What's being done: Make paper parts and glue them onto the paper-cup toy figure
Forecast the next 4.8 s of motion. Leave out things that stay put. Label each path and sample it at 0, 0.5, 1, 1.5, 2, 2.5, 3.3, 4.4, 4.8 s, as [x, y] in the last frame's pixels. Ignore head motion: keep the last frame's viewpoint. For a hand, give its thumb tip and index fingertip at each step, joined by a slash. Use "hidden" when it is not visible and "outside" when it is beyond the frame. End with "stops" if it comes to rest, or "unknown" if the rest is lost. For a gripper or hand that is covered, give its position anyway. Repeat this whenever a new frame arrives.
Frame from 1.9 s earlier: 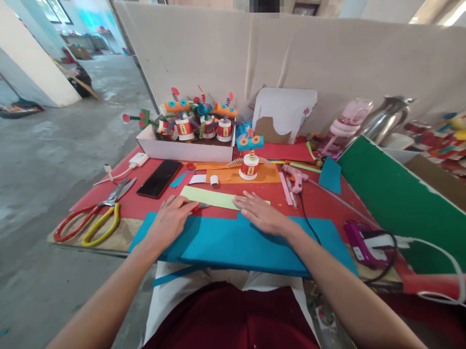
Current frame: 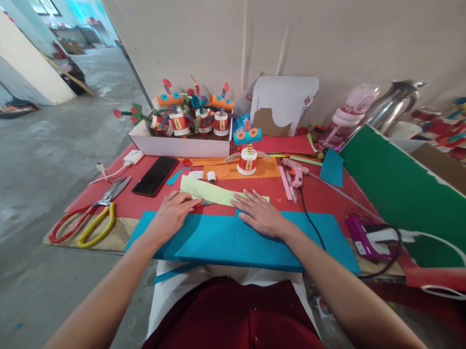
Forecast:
red craft knife: [202, 204] [205, 204] [209, 205] [214, 205] [217, 206] [213, 204] [220, 204] [228, 206] [230, 208]
left hand: [192, 205]/[204, 200] [195, 206]/[206, 201] [199, 207]/[210, 202] [203, 208]/[215, 202] [207, 209]/[218, 204] [203, 206]/[212, 200] [209, 207]/[217, 201] [218, 208]/[227, 203] [221, 209]/[231, 204]
right hand: [238, 215]/[230, 201] [238, 216]/[230, 201] [239, 214]/[231, 199] [240, 211]/[231, 198] [239, 212]/[232, 198] [251, 197]/[241, 191] [252, 203]/[244, 200] stops

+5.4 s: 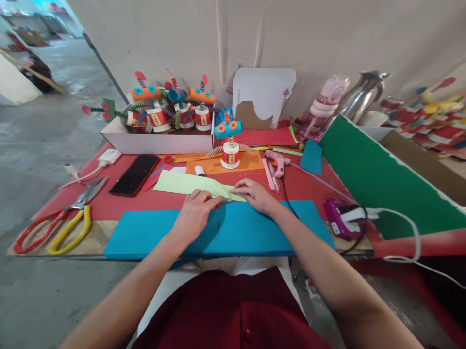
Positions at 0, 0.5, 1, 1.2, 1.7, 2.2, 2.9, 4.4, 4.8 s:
light green paper strip: [202, 185] [200, 188] [201, 188] [200, 188] [198, 188] [205, 186] [213, 191] [214, 187] [214, 186]
red craft knife: [221, 201] [225, 201] [230, 202] [223, 203] [176, 154] [181, 153] [189, 152] stops
left hand: [212, 204]/[222, 199] [216, 204]/[225, 200] [220, 206]/[229, 201] [209, 208]/[220, 201] [171, 156]/[179, 150] [194, 152]/[199, 151] [209, 192]/[215, 186] unknown
right hand: [239, 193]/[227, 193] [246, 194]/[227, 193] [245, 193]/[228, 193] [244, 192]/[229, 192] [195, 189]/[198, 192] [194, 192]/[198, 196] [227, 161]/[223, 172] [222, 165]/[221, 177] [220, 166]/[219, 177]

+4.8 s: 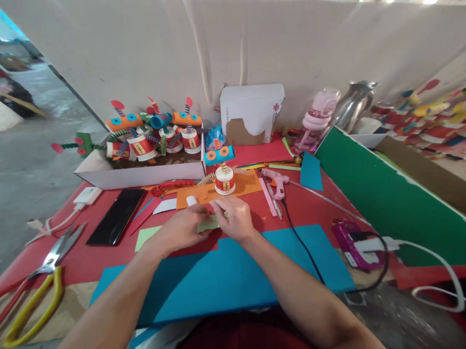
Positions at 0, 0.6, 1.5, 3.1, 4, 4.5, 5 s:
light green paper strip: [208, 224] [200, 218] [201, 233] [179, 209] [264, 267] [229, 259] [224, 265]
light green paper strip: hidden hidden [195, 187] hidden [264, 145] stops

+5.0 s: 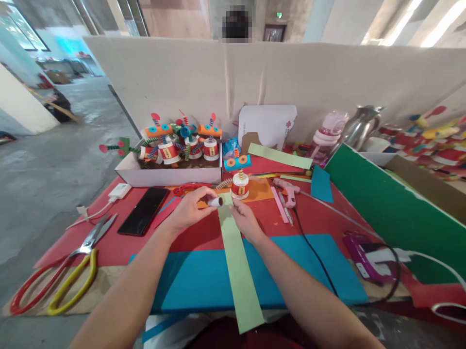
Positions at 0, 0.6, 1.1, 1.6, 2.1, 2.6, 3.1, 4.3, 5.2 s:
light green paper strip: [238, 264] [238, 272] [235, 266] [234, 273] [230, 270] [230, 272] [237, 270] [272, 234] [264, 198]
small white paper roll: [216, 202] [222, 203] [229, 200] [224, 208] [228, 206] [229, 207] [221, 203] [220, 198] [241, 205]
left hand: [216, 206]/[216, 199] [223, 208]/[223, 201] [217, 196]/[217, 197] [223, 206]/[220, 205] [221, 202]/[217, 203] [221, 205]/[222, 203] [218, 202]/[217, 201] [223, 201]/[214, 201] [228, 206]/[225, 207]
right hand: [226, 203]/[221, 202] [227, 202]/[220, 205] [230, 199]/[223, 197] [226, 208]/[225, 205] [231, 205]/[229, 199] [231, 205]/[229, 202] [230, 201]/[228, 197] [217, 208]/[222, 197] [241, 204]/[240, 204]

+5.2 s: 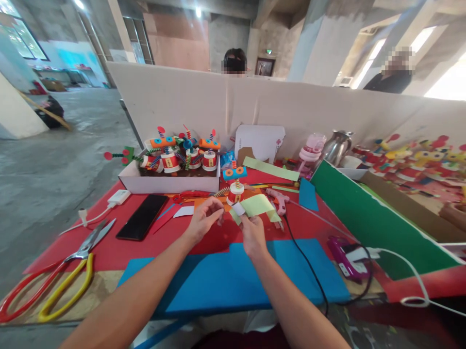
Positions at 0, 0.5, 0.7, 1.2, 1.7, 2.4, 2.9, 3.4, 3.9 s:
light green paper strip: [258, 204] [253, 203] [255, 204] [250, 202] stops
small white paper roll: [238, 209] [234, 225] [239, 222] [238, 223] [240, 228] [237, 217] stops
left hand: [227, 210]/[223, 211] [231, 220]/[231, 220] [232, 220]/[231, 218] [234, 226]/[233, 229] [234, 231]/[238, 232] [233, 220]/[232, 223] [235, 222]/[234, 224] [237, 223]/[233, 225] [239, 225]/[236, 225]
right hand: [238, 208]/[236, 209] [232, 223]/[231, 221] [236, 221]/[236, 220] [245, 219]/[241, 221] [245, 222]/[240, 223] [240, 226]/[239, 219] [240, 224]/[239, 225] stops

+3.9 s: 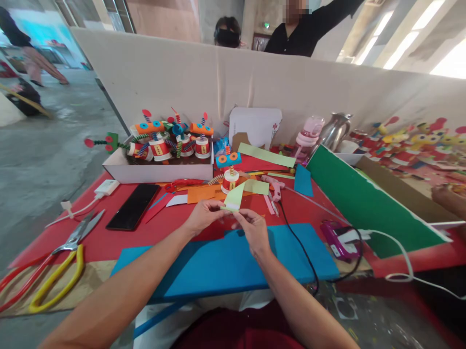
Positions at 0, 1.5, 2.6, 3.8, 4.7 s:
pink hot glue gun: [275, 185] [286, 178] [267, 205] [261, 214] [260, 215]
right hand: [233, 212]/[233, 212] [284, 183]/[283, 185] [265, 216]/[264, 221] [262, 225]/[261, 225] [260, 226]/[258, 224]

